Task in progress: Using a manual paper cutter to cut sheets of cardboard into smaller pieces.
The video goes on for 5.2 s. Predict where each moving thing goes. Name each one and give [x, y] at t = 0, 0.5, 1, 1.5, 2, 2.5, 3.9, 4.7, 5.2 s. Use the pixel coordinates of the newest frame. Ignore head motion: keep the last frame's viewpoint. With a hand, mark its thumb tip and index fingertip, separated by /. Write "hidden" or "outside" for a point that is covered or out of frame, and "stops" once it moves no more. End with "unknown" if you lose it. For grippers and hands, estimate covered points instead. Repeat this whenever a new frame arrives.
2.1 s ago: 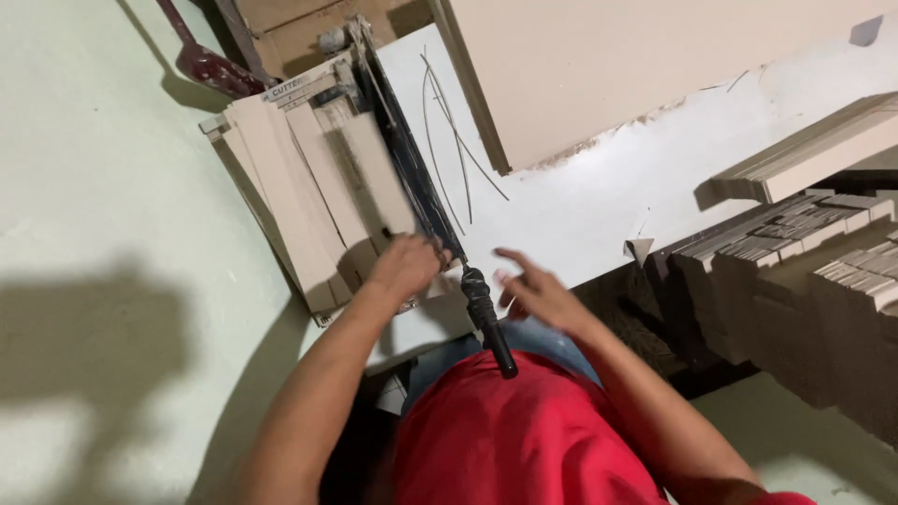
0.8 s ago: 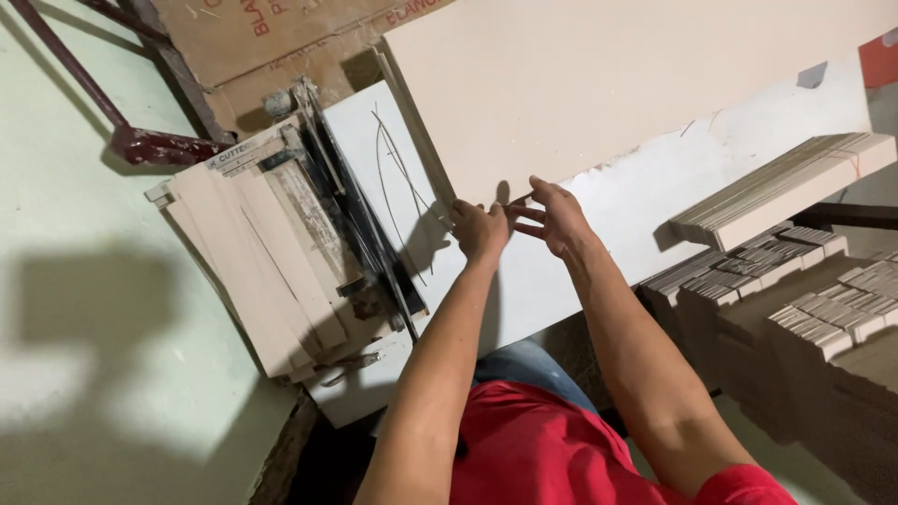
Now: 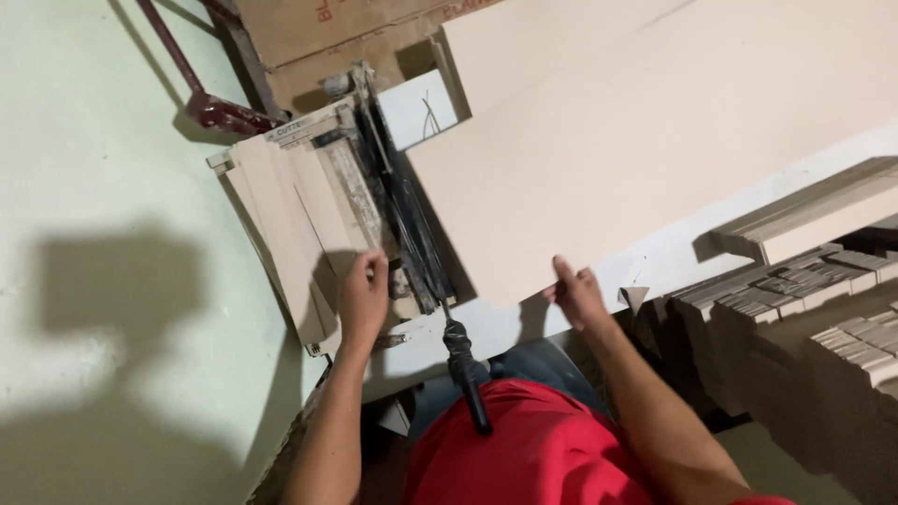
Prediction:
paper cutter blade arm with black handle: [443, 303] [443, 303] [443, 303] [443, 272] [447, 293] [447, 293] [447, 293] [447, 293] [451, 269]
large beige cardboard sheet: [666, 140] [622, 128] [604, 149] [612, 148] [630, 133] [624, 148] [638, 131] [627, 136] [635, 140]
narrow cardboard strip: hidden hidden hidden [399, 186] [365, 213] [324, 202] [327, 210] hidden hidden
narrow cardboard strip: hidden hidden hidden hidden hidden hidden [373, 209] [330, 212] [330, 212]
left hand: [388, 254]/[384, 248] [415, 260]/[394, 219] [419, 259]/[393, 199] [423, 259]/[395, 198] [415, 311]/[413, 302] [397, 250]/[386, 216] [410, 289]/[413, 291] [427, 261]/[396, 203] [430, 262]/[402, 201]
right hand: [554, 256]/[558, 269] [493, 247]/[492, 267] [467, 285]/[474, 288] [461, 340]/[468, 296] [538, 243]/[558, 247] [517, 252]/[519, 256] [541, 231]/[562, 238] [508, 246]/[503, 266] [469, 333]/[471, 292]

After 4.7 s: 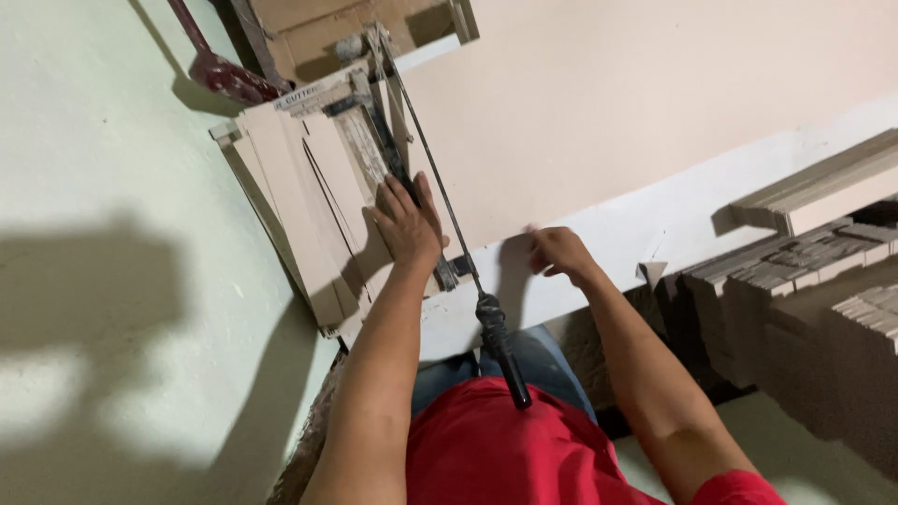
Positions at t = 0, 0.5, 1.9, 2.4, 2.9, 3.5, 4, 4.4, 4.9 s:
paper cutter blade arm with black handle: [473, 271] [468, 248] [471, 269] [471, 269] [464, 246] [469, 256] [471, 272] stops
large beige cardboard sheet: [652, 105] [662, 108] [663, 110] [650, 101] [663, 101] [632, 122] [674, 102] [674, 102] [658, 111]
narrow cardboard strip: hidden [418, 158] [351, 193] [348, 188] [348, 188] [348, 188] [348, 188] hidden hidden
narrow cardboard strip: hidden hidden hidden hidden [411, 148] [419, 157] [415, 164] [349, 198] [342, 187]
left hand: [444, 241]/[412, 181] [447, 242]/[417, 178] [420, 255]/[412, 249] [447, 246]/[418, 179] [446, 246]/[419, 181] [447, 246]/[416, 183] [454, 242]/[450, 235] [407, 279]/[405, 269] [419, 237]/[414, 202]
right hand: [529, 222]/[523, 244] [488, 314]/[489, 272] [565, 237]/[566, 237] [523, 251]/[520, 252] [490, 324]/[490, 280] [492, 337]/[492, 285] [503, 301]/[510, 269] [570, 227]/[566, 220] [542, 239]/[547, 245]

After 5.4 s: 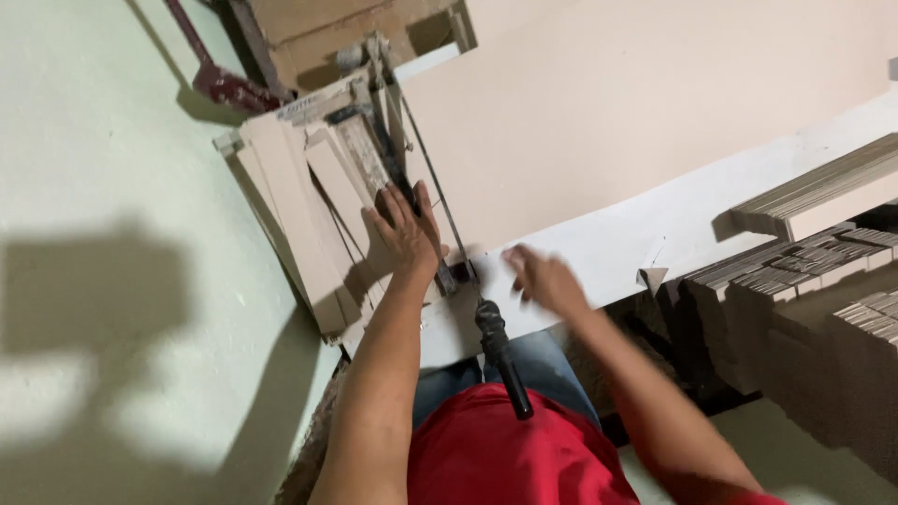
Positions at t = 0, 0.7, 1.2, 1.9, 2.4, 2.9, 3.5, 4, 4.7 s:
paper cutter blade arm with black handle: [471, 276] [468, 245] [474, 275] [474, 275] [474, 275] [474, 275] [474, 275] [474, 251] [473, 272]
large beige cardboard sheet: [645, 105] [649, 101] [651, 105] [624, 116] [619, 107] [614, 119] [630, 116] [639, 113] [632, 120]
narrow cardboard strip: hidden [418, 159] [421, 213] [355, 185] [368, 189] [346, 187] [350, 187] [350, 187] hidden
narrow cardboard strip: hidden hidden hidden hidden hidden hidden hidden [418, 156] [344, 193]
left hand: [447, 248]/[418, 184] [447, 248]/[419, 183] [464, 291]/[457, 301] [396, 214]/[380, 182] [382, 202]/[340, 171] [380, 204]/[349, 176] [440, 236]/[411, 175] [443, 234]/[417, 177] [394, 260]/[392, 246]
right hand: [504, 268]/[509, 259] [492, 312]/[493, 275] [549, 232]/[559, 234] [540, 230]/[539, 231] [541, 227]/[537, 227] [546, 232]/[546, 237] [494, 288]/[501, 265] [487, 329]/[496, 280] [581, 215]/[577, 215]

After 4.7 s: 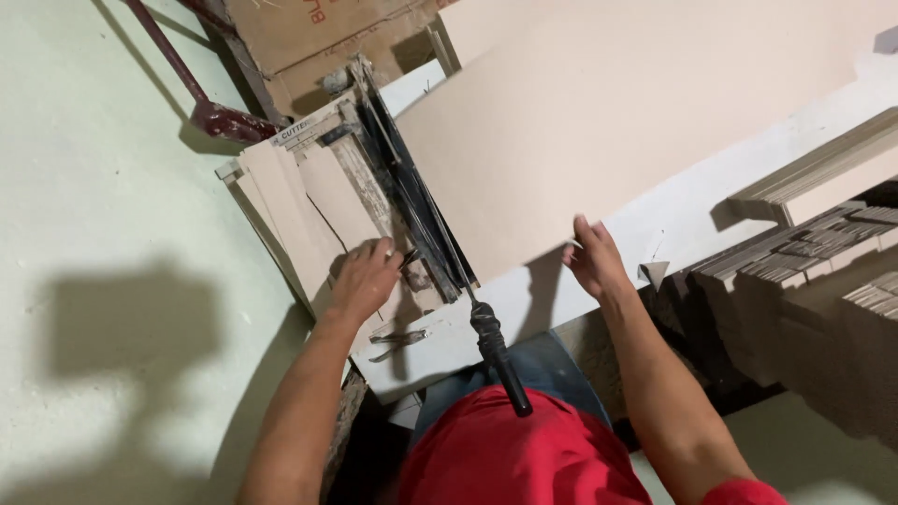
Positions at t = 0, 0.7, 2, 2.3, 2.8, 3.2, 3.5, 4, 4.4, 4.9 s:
large beige cardboard sheet: [617, 119] [597, 112] [621, 134] [604, 125] [593, 116] [583, 135] [593, 134] [597, 142] [607, 136] [578, 141]
narrow cardboard strip: hidden hidden hidden hidden hidden hidden hidden [398, 186] [347, 212] [348, 198]
left hand: [395, 272]/[392, 258] [446, 251]/[410, 190] [413, 268]/[409, 262] [438, 234]/[418, 206] [446, 256]/[412, 195] [438, 263]/[410, 205] [439, 263]/[411, 204] [457, 251]/[446, 216] [401, 289]/[404, 287] [441, 261]/[411, 204]
right hand: [575, 216]/[572, 216] [511, 265]/[508, 261] [571, 230]/[581, 237] [543, 231]/[544, 247] [503, 271]/[505, 268] [453, 375]/[477, 309] [474, 361]/[483, 305] [468, 370]/[493, 303] [566, 226]/[570, 234] [531, 242]/[529, 246]

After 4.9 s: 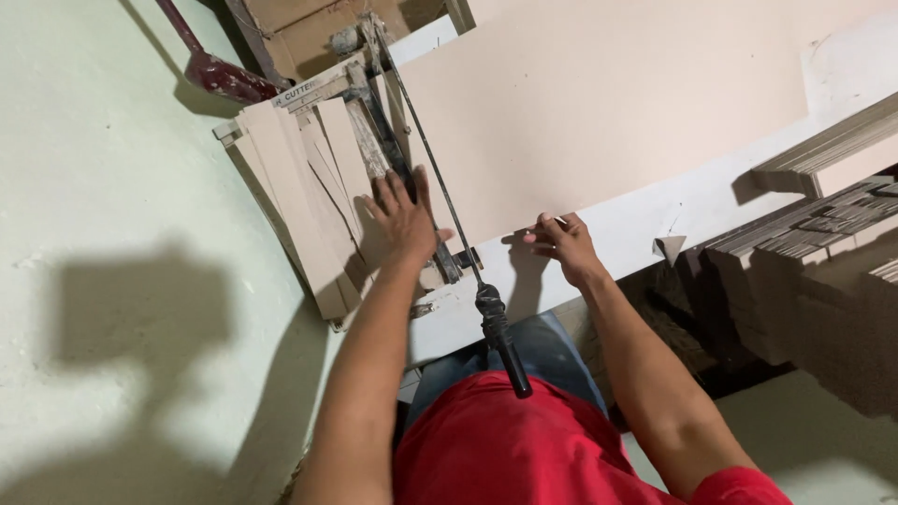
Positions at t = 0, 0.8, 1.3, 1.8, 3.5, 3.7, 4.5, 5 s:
large beige cardboard sheet: [596, 105] [606, 98] [609, 101] [597, 95] [597, 95] [597, 95] [560, 112] [568, 103]
narrow cardboard strip: hidden [411, 146] [415, 148] [361, 174] [353, 177] hidden hidden hidden
narrow cardboard strip: hidden hidden hidden hidden [414, 154] [369, 174] [360, 183] [358, 178]
left hand: [450, 234]/[418, 174] [453, 237]/[419, 175] [451, 234]/[419, 170] [425, 266]/[423, 274] [444, 231]/[449, 220] [434, 266]/[434, 270] [381, 214]/[379, 177] [448, 230]/[415, 172]
right hand: [543, 214]/[541, 219] [498, 327]/[494, 277] [495, 320]/[499, 270] [567, 205]/[594, 206] [506, 289]/[507, 260] [560, 210]/[588, 213] [546, 210]/[544, 220] [520, 255]/[519, 243]

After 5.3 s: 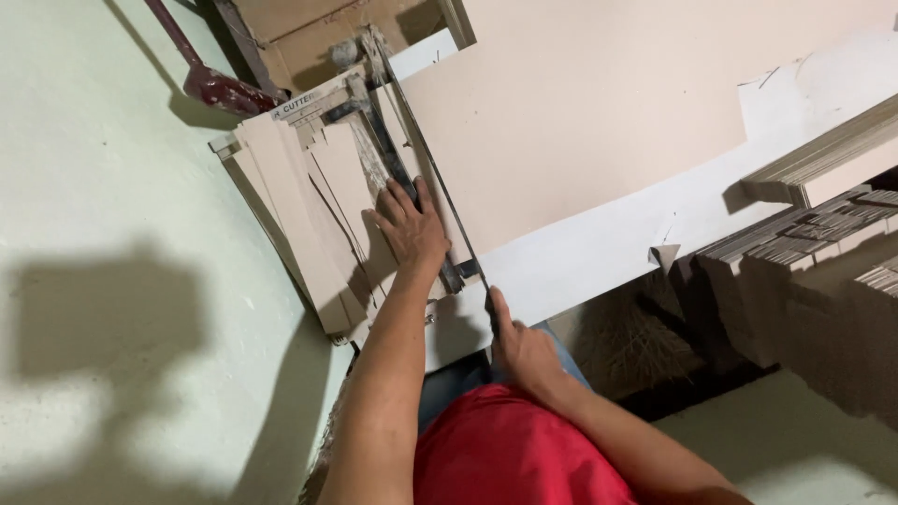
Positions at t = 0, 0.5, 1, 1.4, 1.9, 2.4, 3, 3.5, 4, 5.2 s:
large beige cardboard sheet: [568, 122] [579, 129] [583, 141] [558, 136] [563, 128] [563, 130] [569, 124] [646, 113] [796, 148] [575, 161]
narrow cardboard strip: [408, 157] [411, 165] [359, 194] [353, 195] [353, 195] [353, 195] [353, 195] hidden hidden hidden
narrow cardboard strip: hidden hidden hidden hidden [409, 159] [410, 160] [397, 192] [362, 205] stops
left hand: [448, 243]/[417, 184] [467, 243]/[455, 234] [401, 259]/[399, 251] [457, 246]/[413, 186] [453, 246]/[418, 184] [450, 246]/[417, 183] [446, 275]/[444, 282] [419, 282]/[420, 271] [419, 344]/[415, 329] [437, 304]/[434, 288]
right hand: [495, 340]/[495, 285] [510, 307]/[516, 267] [570, 220]/[572, 235] [534, 219]/[533, 246] [495, 323]/[492, 279] [495, 317]/[495, 271] [581, 229]/[583, 223] [735, 145]/[754, 142] outside [548, 250]/[551, 251]

